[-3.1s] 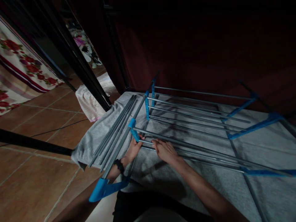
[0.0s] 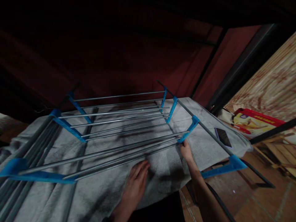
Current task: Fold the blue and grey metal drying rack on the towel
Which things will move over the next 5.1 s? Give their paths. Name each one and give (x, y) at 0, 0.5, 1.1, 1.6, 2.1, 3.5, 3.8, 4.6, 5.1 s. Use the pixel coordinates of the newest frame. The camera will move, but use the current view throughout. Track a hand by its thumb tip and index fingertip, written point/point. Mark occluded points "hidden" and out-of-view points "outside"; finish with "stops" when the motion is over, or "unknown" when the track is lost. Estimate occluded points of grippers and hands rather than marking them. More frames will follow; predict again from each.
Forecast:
blue and grey metal drying rack: (129, 139) (126, 135) (127, 135) (127, 135) (127, 135) (127, 135) (127, 135) (119, 142) (118, 142)
left hand: (144, 176)/(149, 167) (157, 154)/(161, 151) (157, 154)/(160, 150) (156, 154)/(160, 149) (162, 158)/(168, 151) (174, 146)/(178, 142) (173, 146)/(177, 142) (153, 172)/(165, 162) (164, 147)/(169, 141)
right hand: (180, 145)/(179, 139) (179, 148)/(177, 141) (178, 148)/(177, 142) (176, 149)/(175, 142) (177, 147)/(179, 139) (177, 144)/(177, 139) (177, 144)/(177, 139) (180, 157)/(182, 151) (216, 128)/(211, 124)

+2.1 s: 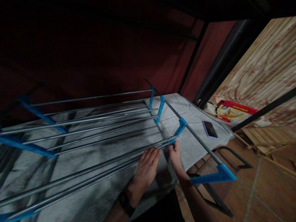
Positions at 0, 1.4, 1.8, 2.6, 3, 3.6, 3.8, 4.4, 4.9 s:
blue and grey metal drying rack: (113, 142) (114, 142) (114, 142) (108, 150) (105, 151) (110, 145) (111, 144) stops
left hand: (155, 161)/(161, 152) (166, 146)/(170, 142) (166, 146)/(169, 142) (145, 182)/(157, 168) (155, 152)/(161, 144) (173, 141)/(177, 136) (173, 138)/(180, 131) (173, 133)/(178, 130) (173, 133)/(177, 131)
right hand: (169, 146)/(171, 138) (169, 143)/(169, 137) (169, 144)/(169, 138) (173, 158)/(174, 150) (206, 126)/(201, 121) (180, 122)/(174, 122) (180, 122)/(174, 121) unknown

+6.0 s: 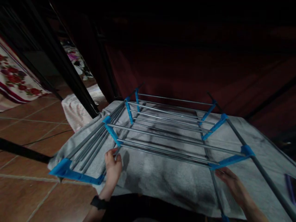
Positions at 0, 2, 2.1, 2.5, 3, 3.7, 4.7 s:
right hand: (220, 173)/(218, 169) (245, 159)/(239, 156) (254, 145)/(248, 142) (225, 111)/(221, 115) (223, 114)/(220, 117) unknown

